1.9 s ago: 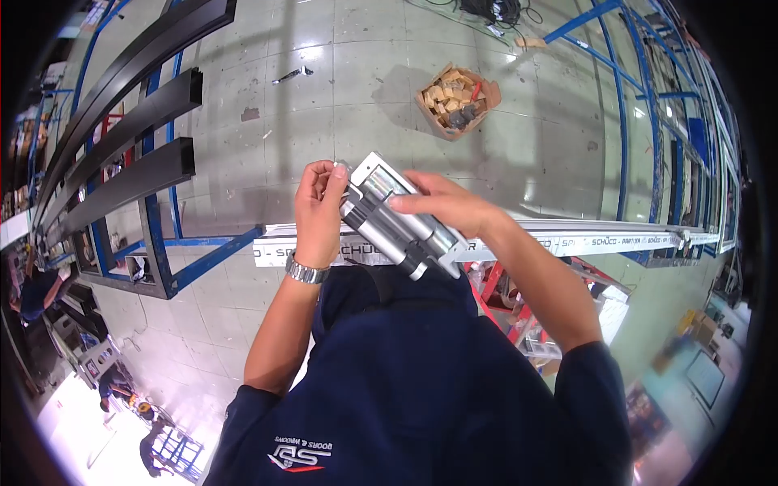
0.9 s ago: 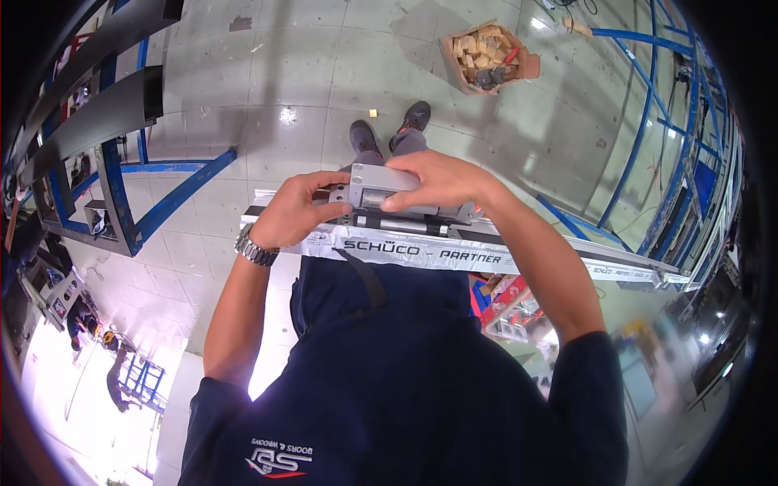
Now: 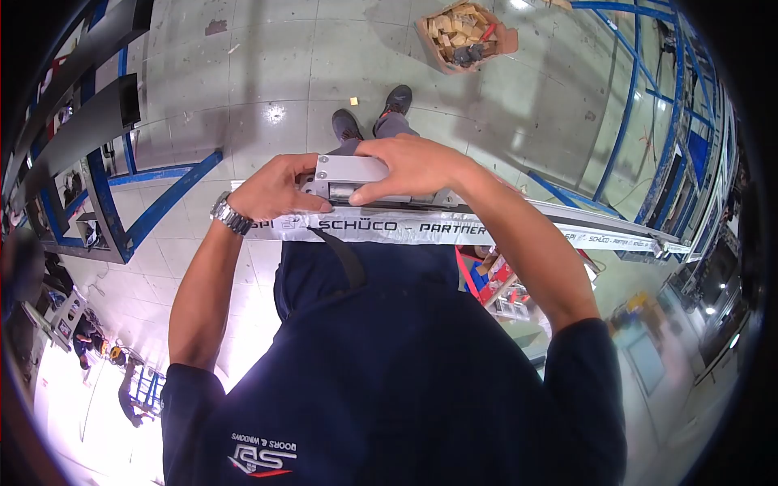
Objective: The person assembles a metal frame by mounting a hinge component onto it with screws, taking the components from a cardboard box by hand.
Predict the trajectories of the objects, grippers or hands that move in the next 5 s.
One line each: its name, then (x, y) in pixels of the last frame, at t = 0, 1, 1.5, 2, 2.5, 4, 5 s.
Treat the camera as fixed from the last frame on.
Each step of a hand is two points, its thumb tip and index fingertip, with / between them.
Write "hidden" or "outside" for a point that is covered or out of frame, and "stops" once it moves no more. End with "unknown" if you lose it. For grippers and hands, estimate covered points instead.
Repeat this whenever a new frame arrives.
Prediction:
silver metal hinge: (370, 185) (372, 219) (378, 223) (378, 221) (377, 232) (378, 222) (382, 220)
left hand: (328, 214)/(338, 178) (330, 178)/(333, 180) (327, 185)/(335, 182) (327, 183)/(335, 178) (328, 180)/(335, 175) (333, 173)/(324, 183) (336, 170)/(323, 185)
right hand: (355, 199)/(363, 166) (408, 251)/(400, 218) (407, 270)/(404, 240) (449, 239)/(437, 220) (445, 267)/(442, 260) (431, 180)/(436, 186) (426, 181)/(441, 185)

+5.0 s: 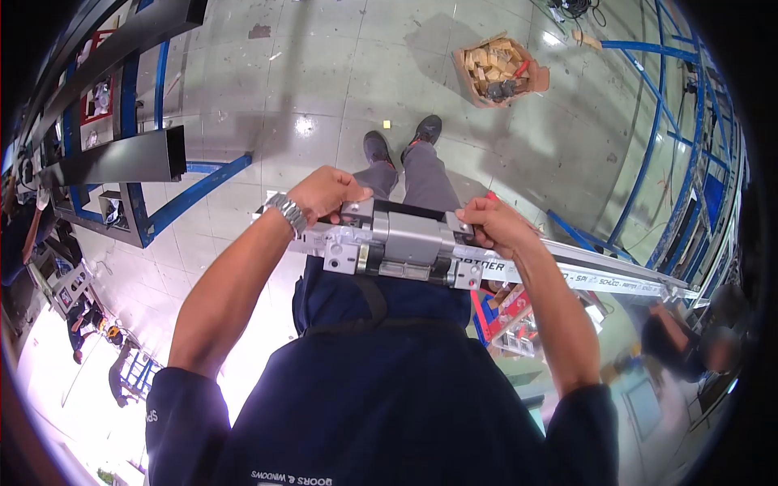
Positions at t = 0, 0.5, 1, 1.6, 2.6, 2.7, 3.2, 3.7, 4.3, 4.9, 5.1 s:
silver metal hinge: (410, 244) (411, 243) (401, 242) (404, 239) (409, 245) (408, 243) (409, 243) (411, 241) (410, 234) (413, 232) (413, 228)
left hand: (372, 191)/(358, 204) (372, 192)/(356, 205) (359, 218)/(359, 207) (347, 219)/(369, 199) (365, 218)/(378, 202) (363, 217)/(378, 198) (332, 244)/(369, 194) (340, 243)/(363, 195) (365, 219)/(377, 186) stops
right hand: (455, 212)/(468, 217) (456, 213)/(466, 218) (453, 220)/(455, 224) (452, 209)/(454, 213) (460, 242)/(459, 222) stops

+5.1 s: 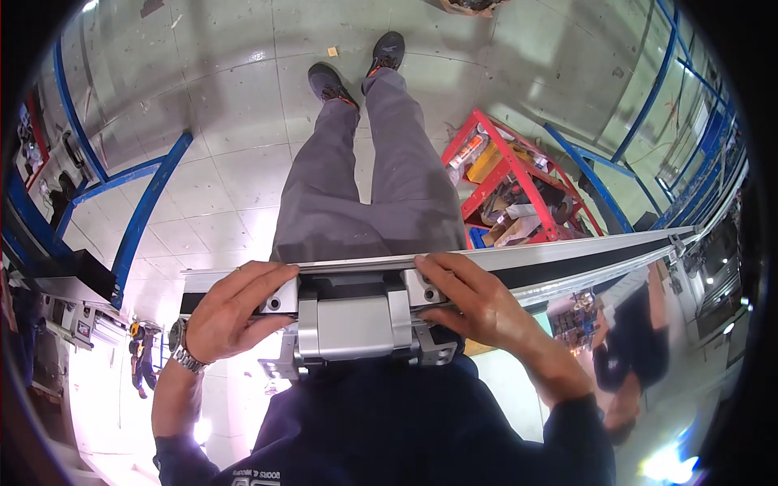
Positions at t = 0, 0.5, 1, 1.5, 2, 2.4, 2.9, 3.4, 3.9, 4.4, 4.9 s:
left hand: (291, 324)/(292, 268) (291, 315)/(294, 263) (292, 317)/(293, 268) (276, 322)/(281, 281) (285, 340)/(278, 303) (286, 346)/(280, 312) (283, 337)/(279, 306) (270, 297)/(280, 266) (309, 282)/(291, 273) (311, 294)/(295, 280) (312, 306)/(312, 277)
right hand: (429, 314)/(424, 264) (428, 300)/(419, 249) (426, 300)/(416, 254) (426, 297)/(414, 261) (422, 307)/(413, 270) (424, 308)/(418, 270) (421, 310)/(418, 273) (421, 310)/(418, 273) (439, 344)/(444, 301) (423, 371)/(426, 346) (444, 356)/(457, 317)

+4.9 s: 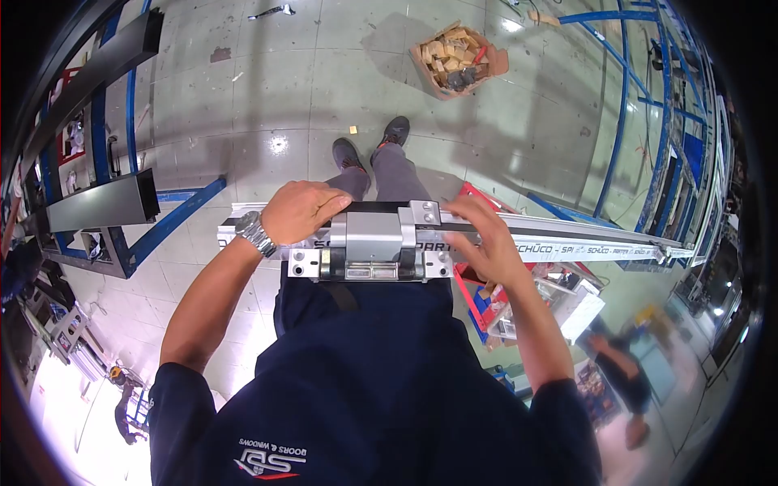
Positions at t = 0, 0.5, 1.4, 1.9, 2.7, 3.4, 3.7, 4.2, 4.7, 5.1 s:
silver metal hinge: (372, 241) (373, 242) (376, 241) (374, 231) (371, 234) (372, 226) (373, 227) (371, 228) (369, 224) (367, 221)
left hand: (347, 200)/(345, 200) (346, 199)/(340, 207) (356, 174)/(351, 164) (326, 171)/(330, 161) (317, 231)/(324, 193) (332, 225)/(334, 197) (330, 227)/(335, 198) (328, 228)/(332, 203) (331, 220)/(330, 207) (318, 219)/(328, 195)
right hand: (445, 240)/(449, 209) (422, 231)/(419, 200) (425, 230)/(416, 200) (423, 225)/(411, 192) (428, 243)/(411, 201) (423, 239)/(412, 198) (422, 239)/(412, 203) (422, 242)/(411, 207) stops

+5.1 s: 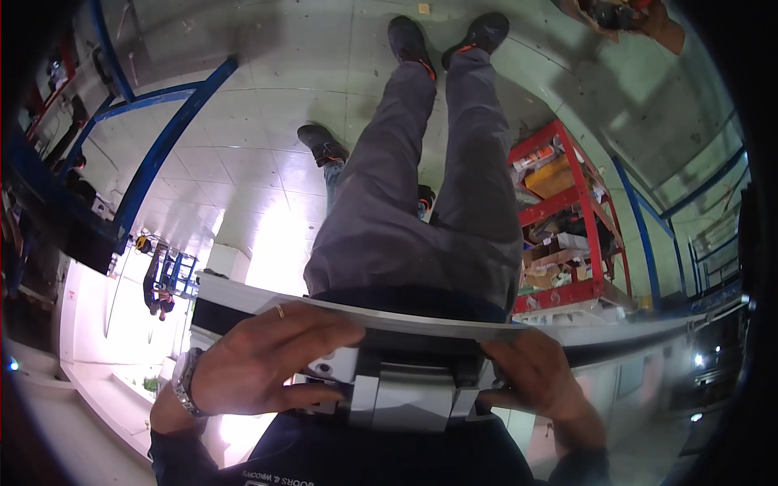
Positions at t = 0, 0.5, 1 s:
left hand: (334, 388)/(353, 335) (352, 342)/(331, 346) (351, 348)/(336, 347)
right hand: (476, 393)/(485, 345) (488, 380)/(494, 335) (487, 387)/(494, 348)

